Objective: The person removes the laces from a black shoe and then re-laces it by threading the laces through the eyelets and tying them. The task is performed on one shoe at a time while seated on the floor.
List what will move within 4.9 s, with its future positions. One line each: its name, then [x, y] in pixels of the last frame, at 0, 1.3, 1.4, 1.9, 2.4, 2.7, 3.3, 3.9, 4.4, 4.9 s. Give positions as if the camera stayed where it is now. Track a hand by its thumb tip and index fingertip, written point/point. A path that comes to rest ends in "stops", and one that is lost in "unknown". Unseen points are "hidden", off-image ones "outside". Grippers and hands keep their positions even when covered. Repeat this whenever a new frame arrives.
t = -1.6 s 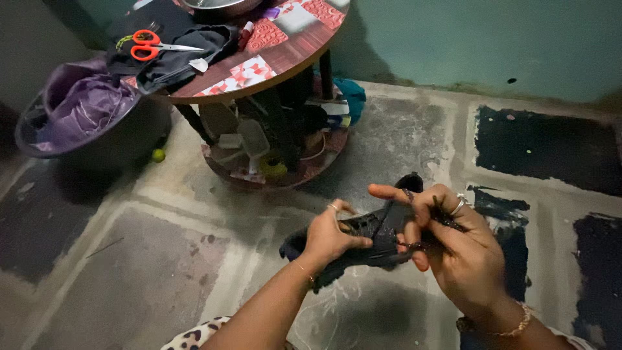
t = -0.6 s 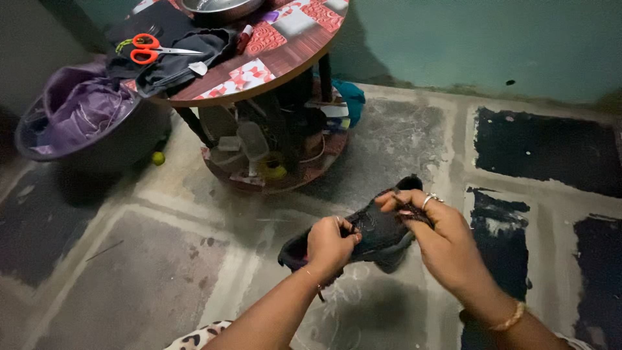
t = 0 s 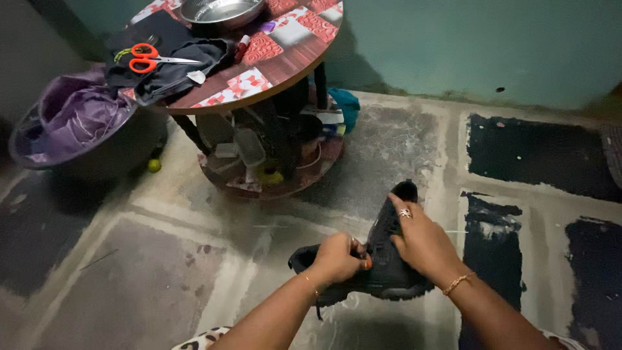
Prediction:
black shoe: [362, 270] [344, 258] [343, 259] [346, 258] [353, 247] [347, 242] [361, 256] [365, 249] [372, 240] [365, 242]
black shoelace: [375, 255] [357, 245] [356, 245] [358, 242] [358, 237] [356, 232] [367, 243] [368, 239] [365, 228] [367, 230]
left hand: [367, 266]/[358, 263] [364, 265]/[346, 253] [364, 264]/[349, 251] [356, 254]/[345, 248] [357, 245]/[351, 238] [360, 241]/[354, 231] [373, 253]/[368, 240] [367, 247]/[362, 240] [364, 238]/[360, 230] [371, 244]/[363, 232]
right hand: [396, 239]/[393, 197] [365, 259]/[360, 246] [365, 256]/[360, 245] [366, 256]/[363, 248] [368, 249]/[364, 238] [370, 245]/[365, 234] [379, 243]/[377, 242] [378, 242]/[376, 239] [365, 230]/[376, 231] [371, 229]/[376, 241]

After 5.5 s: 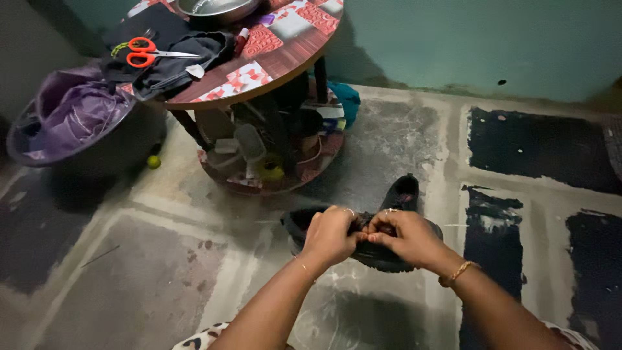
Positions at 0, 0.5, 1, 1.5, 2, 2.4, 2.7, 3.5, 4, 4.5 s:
black shoe: [360, 238] [359, 234] [355, 237] [346, 223] [351, 234] [342, 226] [332, 220] [349, 235] [351, 236] [325, 218]
left hand: [362, 237]/[353, 231] [359, 236]/[355, 231] [355, 236]/[352, 233] [347, 225]/[345, 218] [354, 232]/[348, 226] [343, 224]/[339, 222] [330, 219]/[331, 215] [353, 232]/[345, 228] [354, 233]/[347, 229] [324, 218]/[323, 214]
right hand: [369, 239]/[370, 234] [379, 248]/[385, 248] [368, 238]/[374, 233] [380, 235]/[380, 237] [367, 236]/[373, 226] [379, 228]/[382, 228] [393, 229]/[399, 226] [365, 238]/[366, 228] [364, 239]/[371, 236] [385, 232]/[383, 236]

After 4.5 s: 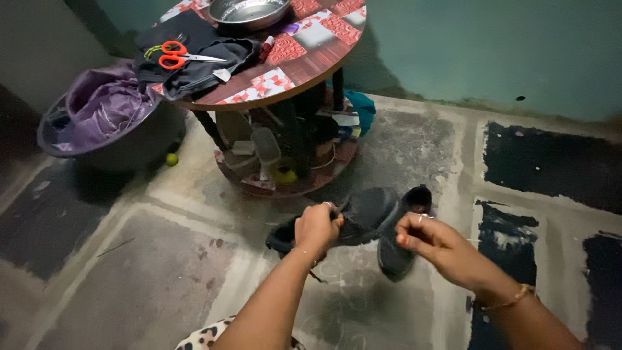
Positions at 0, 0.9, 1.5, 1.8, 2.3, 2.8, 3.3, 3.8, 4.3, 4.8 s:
black shoe: [338, 222] [366, 247] [352, 227] [352, 235] [358, 272] [355, 266] [382, 255] [400, 229] [387, 223] [369, 234]
black shoelace: [369, 229] [374, 237] [382, 234] [376, 229] [369, 248] [368, 254] [394, 232] [395, 216] [391, 219] [387, 227]
left hand: [338, 222]/[336, 218] [367, 243]/[362, 235] [354, 225]/[351, 224] [362, 234]/[358, 230] [363, 254]/[356, 251] [362, 258]/[353, 257] [394, 243]/[393, 226] [393, 231]/[385, 192] [389, 231]/[389, 208] [387, 237]/[383, 228]
right hand: [399, 239]/[398, 243] [376, 251]/[385, 245] [400, 236]/[405, 246] [387, 244]/[396, 232] [374, 260]/[370, 243] [374, 267]/[380, 251] [399, 232]/[403, 226] [407, 219]/[410, 212] [397, 233]/[398, 225] [396, 241]/[397, 236]

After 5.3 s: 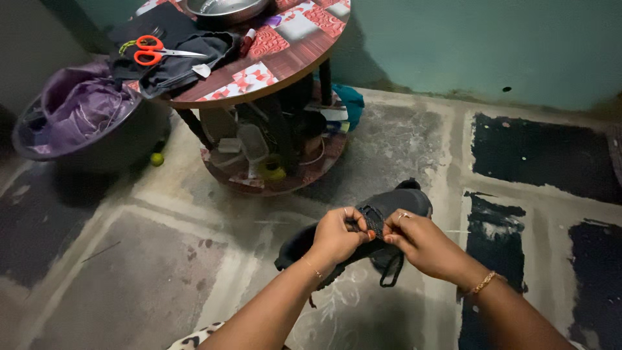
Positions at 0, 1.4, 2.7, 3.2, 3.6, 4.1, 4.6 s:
black shoe: [355, 233] [301, 225] [332, 227] [331, 234] [326, 231] [330, 219] [342, 209]
black shoelace: [377, 227] [394, 224] [342, 251] [337, 268] [347, 260] [364, 248] [350, 242]
left hand: [370, 236]/[364, 230] [317, 225]/[321, 203] [340, 220]/[336, 215] [333, 207]/[327, 205] [336, 217]/[332, 215] [324, 204]/[325, 203] [329, 197]/[329, 193]
right hand: [385, 240]/[389, 234] [499, 237]/[504, 236] outside outside outside [378, 331]/[383, 329] [366, 267]/[372, 265]

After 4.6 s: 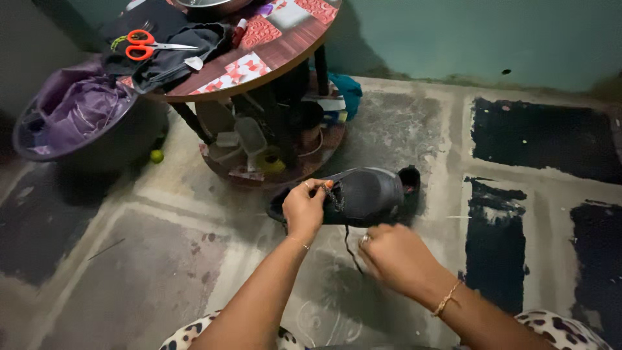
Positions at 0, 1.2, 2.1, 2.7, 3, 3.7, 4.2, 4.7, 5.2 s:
black shoe: [338, 198] [347, 220] [345, 221] [352, 227] [352, 231] [354, 223] [364, 233] [368, 217] [369, 224]
black shoelace: [347, 231] [356, 223] [355, 220] [359, 222] [359, 223] [362, 224] [367, 222] [382, 225] [377, 223]
left hand: [324, 186]/[324, 183] [353, 203]/[351, 204] [358, 208]/[357, 205] [363, 209]/[361, 206] [361, 210]/[358, 208] [364, 212]/[363, 210] [370, 226]/[357, 202] [382, 215]/[347, 185] [370, 220]/[354, 170]
right hand: [362, 255]/[369, 253] [370, 216]/[368, 206] [370, 215]/[364, 207] [370, 215]/[367, 207] [367, 219]/[364, 209] [375, 213]/[374, 205] [377, 215]/[375, 207] [388, 207]/[386, 198] [388, 208]/[385, 206]

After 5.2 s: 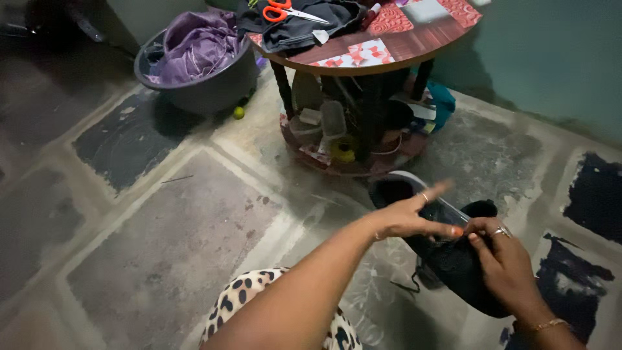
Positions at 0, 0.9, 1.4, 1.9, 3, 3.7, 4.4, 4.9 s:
black shoe: [442, 243] [429, 245] [431, 250] [432, 252] [435, 260] [429, 249] [422, 254] [425, 255]
black shoelace: [452, 245] [441, 243] [439, 242] [442, 241] [443, 241] [444, 245] [433, 245] [436, 246]
left hand: [456, 239]/[446, 184] [448, 248]/[446, 229] [445, 248]/[440, 217] [444, 250]/[450, 209] [443, 253]/[447, 214] [444, 247]/[441, 224] [435, 248]/[431, 227] [438, 250]/[432, 226]
right hand: [471, 235]/[467, 231] [453, 236]/[452, 232] [445, 239]/[446, 233] [456, 235]/[449, 235] [449, 240]/[451, 232] [460, 230]/[462, 231] [443, 243]/[442, 234] [443, 240]/[448, 234]

